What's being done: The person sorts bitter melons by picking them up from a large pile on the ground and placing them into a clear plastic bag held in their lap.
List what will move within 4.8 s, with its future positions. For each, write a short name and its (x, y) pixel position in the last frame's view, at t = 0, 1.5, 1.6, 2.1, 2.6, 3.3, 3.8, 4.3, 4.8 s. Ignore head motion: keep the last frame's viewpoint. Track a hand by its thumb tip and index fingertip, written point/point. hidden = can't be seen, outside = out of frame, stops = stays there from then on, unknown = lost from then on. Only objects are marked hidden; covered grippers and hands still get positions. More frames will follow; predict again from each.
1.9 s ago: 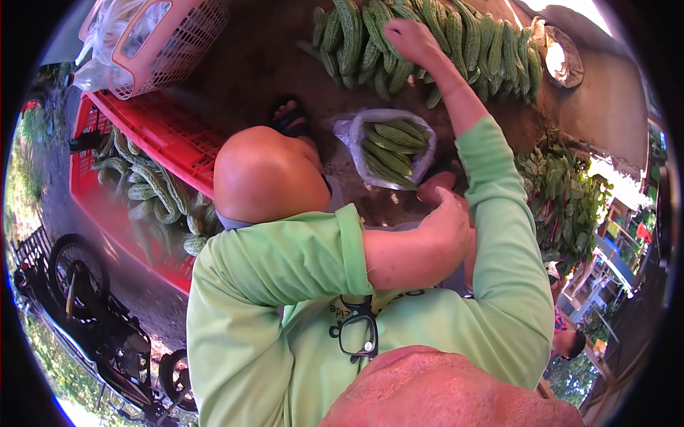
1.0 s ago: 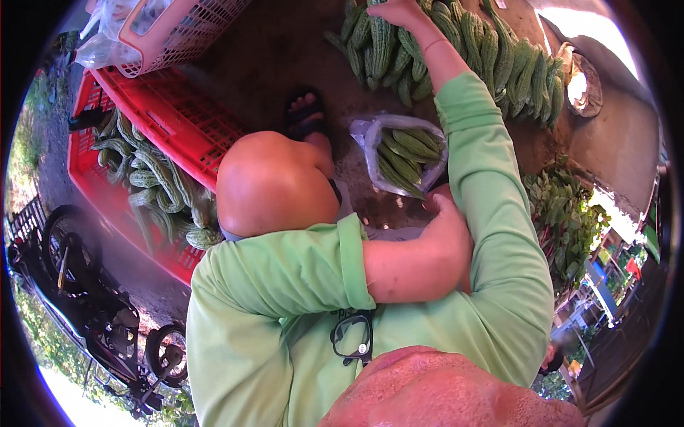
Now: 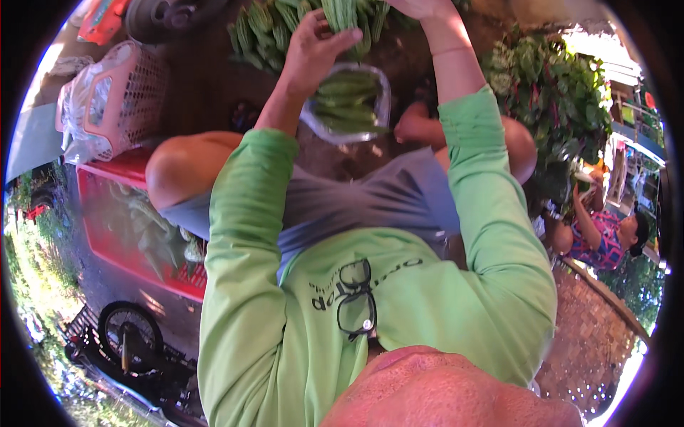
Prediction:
clear plastic bag of bitter melons: (347, 102) (358, 108) (353, 105) (340, 103) (342, 101) (340, 100) (336, 102) (372, 101) (343, 95)
large ridged bitter melon: (340, 13) (341, 106) (331, 100) (332, 77) (332, 72) hidden hidden hidden hidden
left hand: (361, 34)/(347, 16) (355, 69)/(355, 65) (353, 65)/(354, 61) (348, 60)/(349, 58) (353, 56)/(352, 51) (327, 65)/(316, 59) (303, 96)/(296, 102) (340, 99)/(329, 101) (295, 105)/(285, 116)
right hand: outside (341, 97)/(337, 98) (337, 86)/(332, 88) (355, 62)/(347, 64) (352, 72)/(349, 65) (352, 65)/(350, 62) (375, 101)/(381, 100) (410, 130)/(411, 127) (390, 108)/(390, 110)

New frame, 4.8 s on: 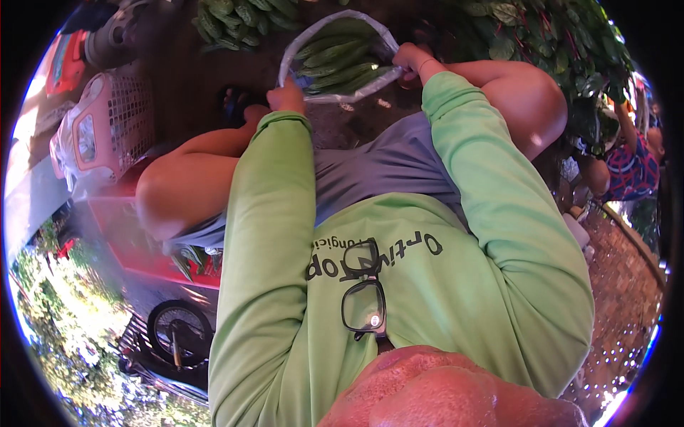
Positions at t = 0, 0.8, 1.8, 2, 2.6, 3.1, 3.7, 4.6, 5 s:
clear plastic bag of bitter melons: (341, 58) (344, 65) (339, 67) (329, 72) (342, 67) (342, 66) (337, 64) (325, 70) (344, 63)
green bitter melon: hidden hidden hidden (289, 6) (306, 3) (329, 55) (322, 52) hidden hidden
green bitter melon: hidden hidden hidden hidden hidden hidden hidden (239, 27) (270, 6)
left hand: (291, 78)/(285, 91) (303, 83)/(304, 95) (304, 78)/(302, 80) (304, 77)/(302, 81) (305, 73)/(304, 79) (300, 73)/(299, 80) (296, 70)/(296, 76) (297, 72)/(302, 82) (307, 68)/(310, 78)
right hand: (393, 62)/(394, 64) (369, 86)/(370, 85) (304, 16)/(310, 6) (286, 20)/(301, 11) outside (355, 46)/(343, 44) (335, 51)/(328, 45) (230, 17)/(244, 8) outside

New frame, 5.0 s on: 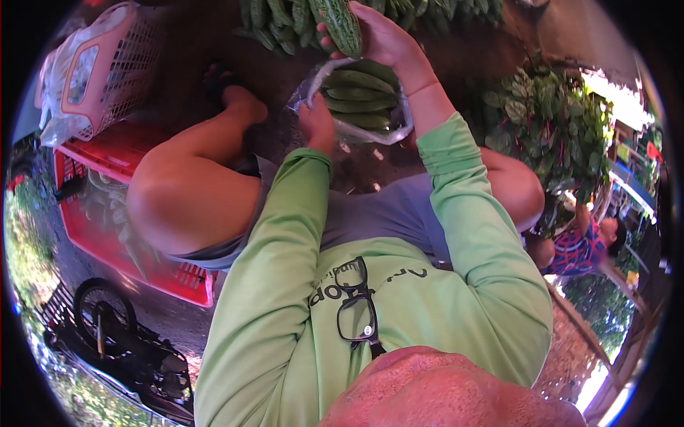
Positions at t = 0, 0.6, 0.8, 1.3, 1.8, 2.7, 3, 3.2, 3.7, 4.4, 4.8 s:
clear plastic bag of bitter melons: (357, 100) (353, 98) (354, 102) (345, 100) (349, 101) (350, 102) (349, 104) (344, 105) (359, 104) (343, 102) (333, 101)
green bitter melon: (340, 23) (340, 114) (339, 127) (330, 126) hidden hidden hidden hidden hidden hidden hidden
slender curved bitter melon: hidden hidden hidden hidden hidden outside (193, 33) (119, 109) hidden hidden hidden
curved bitter melon: hidden hidden hidden hidden hidden hidden hidden hidden hidden outside (137, 46)
left hand: (319, 93)/(315, 102) (330, 140)/(325, 141) (327, 135)/(325, 140) (314, 132)/(303, 129) (338, 135)/(338, 137) (351, 135)/(345, 131) (352, 136)/(348, 131) (361, 124)/(356, 117) (362, 139)/(358, 135) unknown
right hand: (354, 2)/(336, 8) (348, 125)/(340, 113) (360, 141)/(347, 126) (351, 146)/(343, 134) (357, 121)/(354, 114) outside (230, 25)/(236, 26) (147, 95)/(156, 95) (294, 10)/(298, 7) outside/(351, 0) (170, 67)/(182, 68)

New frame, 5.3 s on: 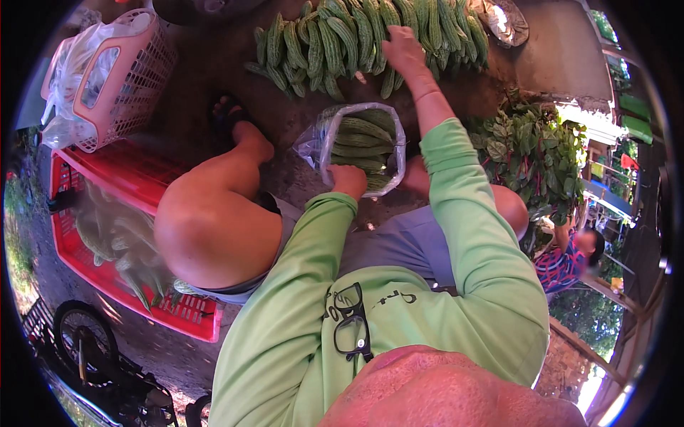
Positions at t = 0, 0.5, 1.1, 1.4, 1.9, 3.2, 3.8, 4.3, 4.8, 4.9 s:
green bitter melon: (391, 21) (408, 36) (362, 166) (362, 170) (376, 170) (376, 170) hidden hidden hidden hidden
green bitter melon: hidden hidden hidden hidden (424, 56) (429, 155) (415, 172) (438, 185) stops
left hand: (355, 179)/(352, 177) (350, 182)/(348, 181) (343, 189)/(340, 187) (345, 189)/(342, 186) (362, 176)/(357, 170) (326, 137)/(320, 135) (317, 136)/(315, 131) (329, 141)/(316, 138) stops
right hand: (385, 40)/(390, 32) (414, 45)/(421, 40) (384, 170)/(377, 163) (382, 166)/(378, 161) (404, 41)/(401, 52) (414, 153)/(406, 141) (398, 166)/(390, 150) (400, 147)/(401, 152) (388, 146)/(390, 138) (394, 146)/(394, 139)

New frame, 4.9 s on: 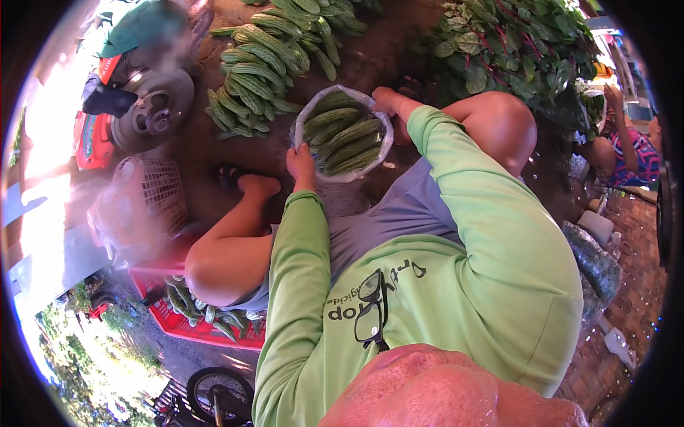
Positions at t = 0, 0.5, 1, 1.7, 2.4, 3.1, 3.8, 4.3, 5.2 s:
clear plastic bag of bitter melons: (342, 133) (337, 137) (342, 132) (346, 116) (343, 126) stops
left hand: (305, 143)/(302, 149) (299, 150)/(296, 153) (302, 147)/(296, 147) (306, 152)/(298, 155) (306, 142)/(305, 149) (316, 136)/(309, 143) (316, 134)/(315, 138) (314, 135)/(315, 139) (308, 141)/(313, 142)
right hand: (375, 108)/(373, 101) (370, 112)/(367, 110) (382, 99)/(381, 95) (365, 64)/(361, 61) (331, 113)/(328, 113) (333, 101)/(329, 101) (274, 87)/(284, 90) (286, 81)/(288, 80) (359, 86)/(353, 84)

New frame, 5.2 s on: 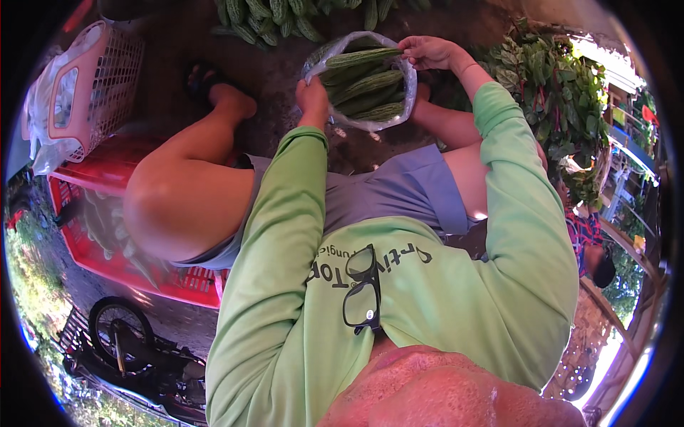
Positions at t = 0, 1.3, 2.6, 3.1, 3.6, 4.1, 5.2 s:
slender bitter melon: (361, 58) outside hidden hidden hidden hidden hidden
long ridged bitter melon: hidden hidden outside outside outside (416, 17) (348, 45)
left hand: (316, 76)/(318, 79) (326, 10)/(321, 6) (360, 121)/(368, 72) (375, 98)/(375, 76) (377, 107)/(379, 96) (304, 39)/(296, 31) (337, 37)/(331, 34)
right hand: (405, 54)/(398, 49) (353, 25)/(345, 15) outside outside outside (405, 20)/(404, 19) (333, 43)/(337, 49)

